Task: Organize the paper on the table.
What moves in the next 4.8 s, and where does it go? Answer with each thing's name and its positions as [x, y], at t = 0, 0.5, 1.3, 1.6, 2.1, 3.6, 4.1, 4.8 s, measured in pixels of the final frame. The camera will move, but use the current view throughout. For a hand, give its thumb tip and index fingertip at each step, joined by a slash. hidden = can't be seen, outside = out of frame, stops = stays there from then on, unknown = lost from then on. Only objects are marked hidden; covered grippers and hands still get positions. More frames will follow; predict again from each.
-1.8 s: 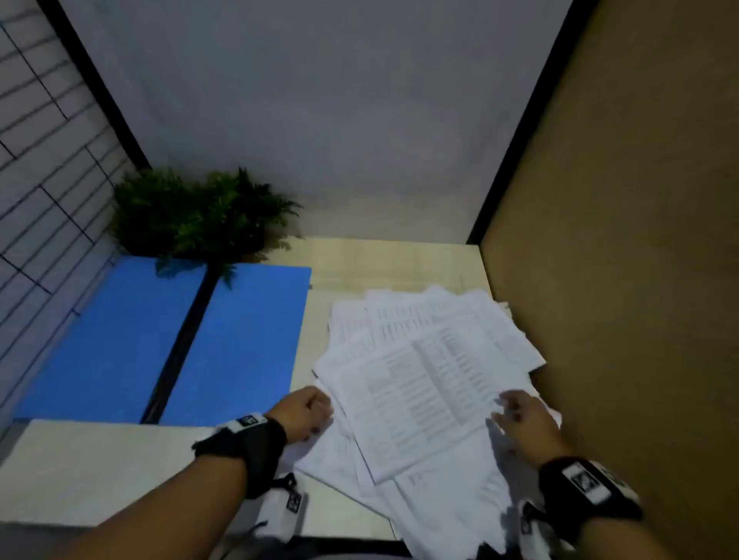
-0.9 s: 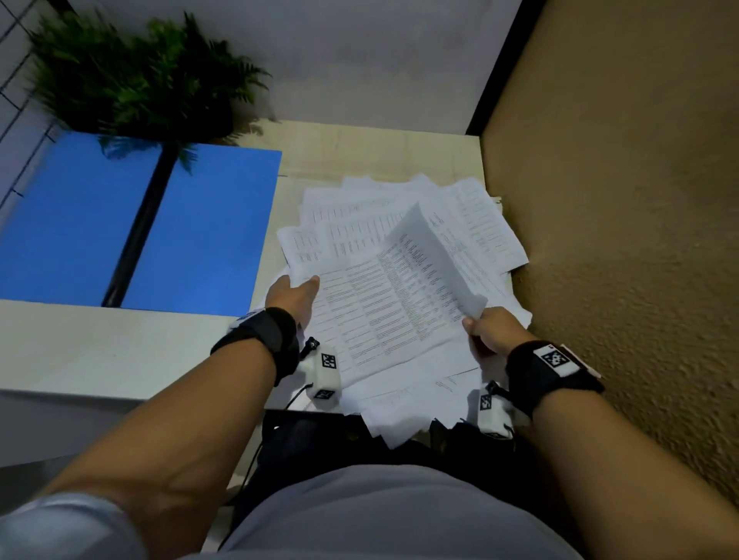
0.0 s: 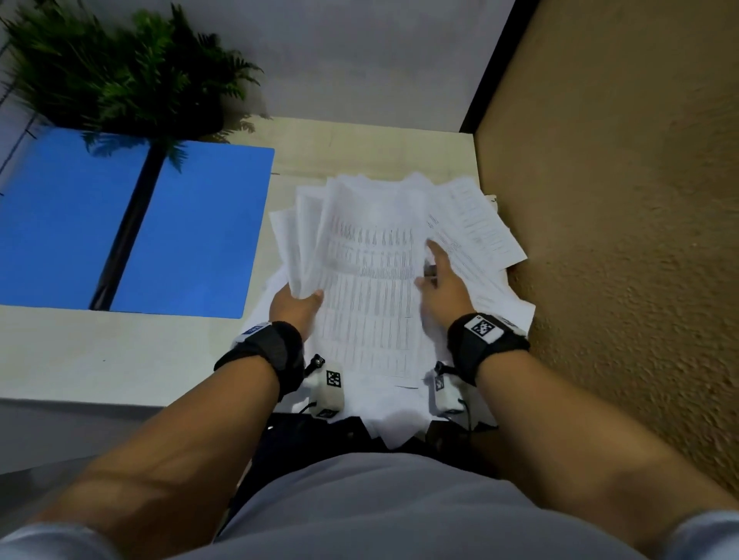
stack of white printed papers: [367, 289] [337, 297] [386, 312] [394, 321] [405, 303] [374, 319] [368, 303] [360, 302]
left hand: [324, 291]/[314, 285] [284, 295]/[270, 305] [335, 305]/[328, 305] [364, 312]/[334, 298] [310, 290]/[284, 280] [296, 294]/[287, 310] [320, 291]/[297, 290] [309, 313]/[300, 300]
right hand: [424, 281]/[430, 246] [431, 328]/[464, 298] [478, 300]/[484, 306] [458, 324]/[439, 321] [456, 312]/[461, 306] [414, 316]/[413, 292] [399, 290]/[405, 281] [518, 246]/[513, 229]

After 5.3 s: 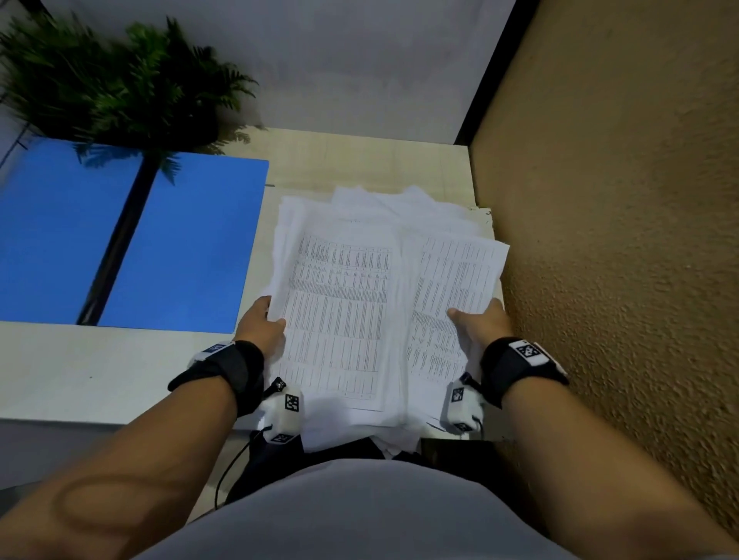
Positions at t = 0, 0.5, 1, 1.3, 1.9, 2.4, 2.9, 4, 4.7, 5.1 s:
stack of white printed papers: [344, 314] [345, 315] [366, 323] [353, 325] [342, 319] [343, 324] [340, 326] [355, 321] [344, 320] [350, 336]
left hand: [281, 322]/[283, 305] [297, 333]/[293, 313] [297, 311]/[280, 312] [308, 332]/[296, 324] [288, 338]/[293, 319] [289, 341]/[296, 323] [296, 328]/[293, 311] [310, 325]/[291, 303] [305, 330]/[284, 311] [306, 297]/[314, 301]
right hand: [451, 314]/[464, 302] [528, 258]/[534, 250] [430, 311]/[446, 304] [417, 321]/[433, 297] [490, 315]/[486, 306] [553, 269]/[549, 272] [584, 207]/[604, 178] [404, 305]/[412, 277] [563, 241]/[562, 231] [465, 292]/[468, 284]

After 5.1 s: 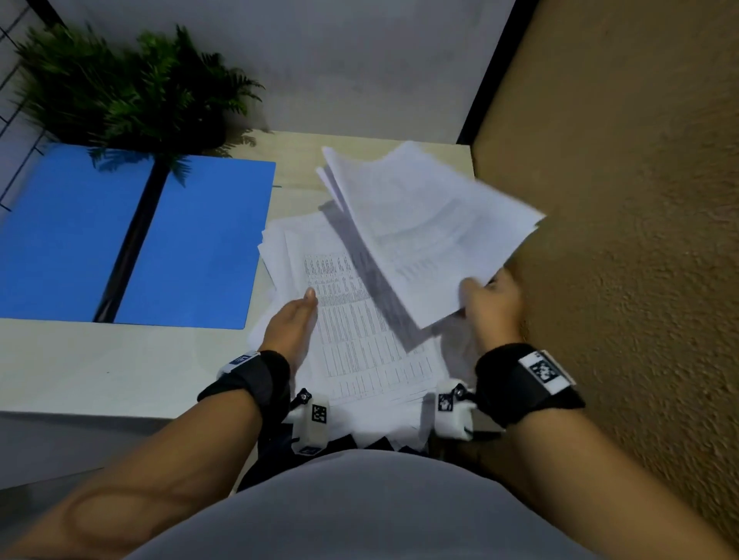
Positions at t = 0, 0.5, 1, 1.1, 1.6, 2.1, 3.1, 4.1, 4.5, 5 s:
stack of white printed papers: [358, 329] [351, 312] [347, 311] [341, 310] [351, 312] [352, 309] [399, 296] [389, 294] [328, 299] [332, 313]
left hand: [315, 292]/[322, 296] [296, 320]/[294, 324] [310, 325]/[293, 311] [297, 325]/[287, 308] [310, 323]/[296, 309] [306, 318]/[303, 292] [312, 308]/[300, 298] [352, 316]/[338, 302] [298, 301]/[285, 299] [298, 322]/[287, 314]
right hand: [470, 284]/[473, 276] [456, 297]/[452, 303] [423, 315]/[429, 310] [438, 317]/[442, 315] [445, 313]/[456, 320] [460, 314]/[455, 317] [440, 310]/[445, 310] [410, 310]/[428, 304] [432, 296]/[453, 280] [453, 308]/[468, 300]

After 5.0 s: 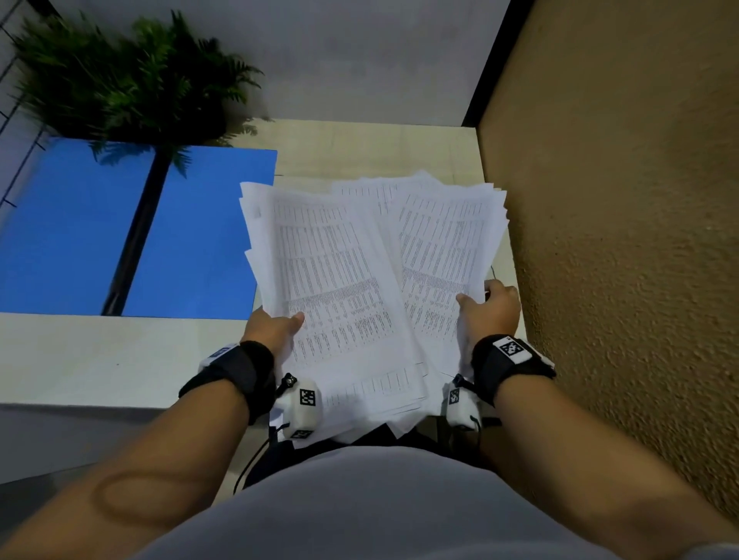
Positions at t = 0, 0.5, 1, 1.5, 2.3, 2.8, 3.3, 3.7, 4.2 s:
stack of white printed papers: [337, 303] [348, 308] [349, 310] [340, 320] [362, 314] [343, 310] [327, 295] [347, 313] [354, 336]
left hand: [303, 312]/[292, 304] [307, 321]/[299, 310] [307, 324]/[301, 312] [304, 311]/[273, 263] [302, 293]/[305, 304] [297, 322]/[290, 301] [286, 321]/[275, 298] [303, 327]/[294, 301] [299, 281]/[290, 297]
right hand: [461, 294]/[476, 286] [501, 296]/[500, 292] [512, 267]/[510, 256] [531, 232]/[535, 214] [438, 299]/[432, 304] [423, 296]/[446, 277] [466, 293]/[478, 295] [479, 275]/[486, 250] [442, 265]/[440, 240]

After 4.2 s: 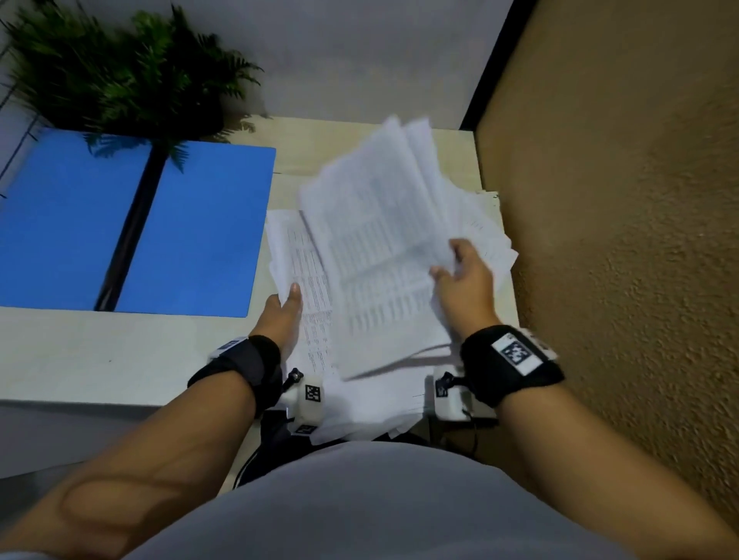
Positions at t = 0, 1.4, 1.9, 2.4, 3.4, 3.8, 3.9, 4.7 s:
stack of white printed papers: [352, 335] [353, 341] [364, 326] [353, 312] [347, 309] [347, 311] [348, 310] [363, 306]
left hand: [298, 278]/[288, 295] [310, 295]/[300, 297] [318, 303]/[311, 296] [307, 321]/[295, 303] [297, 331]/[292, 306] [299, 330]/[296, 305] [298, 329]/[297, 304] [313, 319]/[309, 306]
right hand: [442, 265]/[441, 240] [464, 278]/[483, 239] [434, 307]/[425, 306] [430, 316]/[448, 288] [460, 282]/[464, 265] [578, 187]/[573, 174] [601, 157]/[604, 146] [431, 271]/[433, 279]

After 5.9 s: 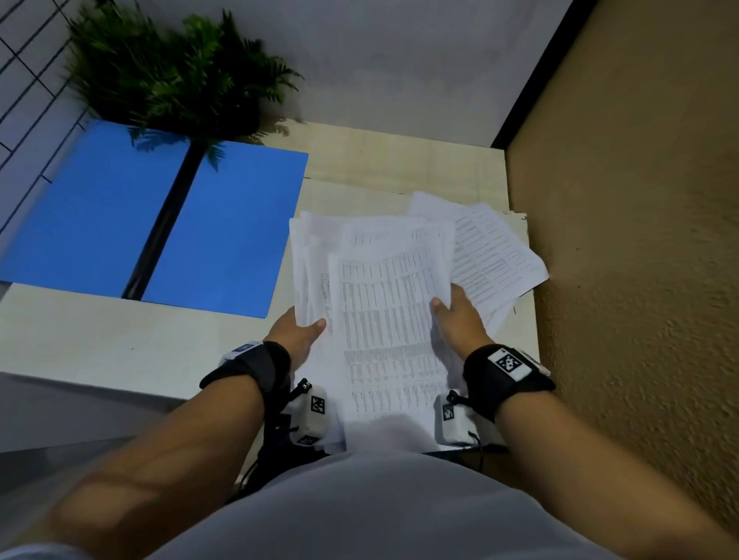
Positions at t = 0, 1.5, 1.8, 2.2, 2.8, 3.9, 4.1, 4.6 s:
stack of white printed papers: [379, 326] [366, 323] [362, 325] [376, 320] [368, 327] [375, 318] [386, 321] [399, 323]
left hand: [323, 317]/[316, 307] [320, 337]/[321, 310] [325, 331]/[323, 311] [332, 330]/[316, 309] [325, 347]/[322, 312] [311, 297]/[302, 305] [322, 307]/[308, 312] [374, 330]/[347, 307]
right hand: [439, 295]/[443, 287] [558, 271]/[559, 256] [597, 222]/[598, 217] [432, 323]/[441, 314] [620, 240]/[648, 220] [438, 272]/[435, 265] [463, 295]/[451, 283] [446, 303]/[468, 307]

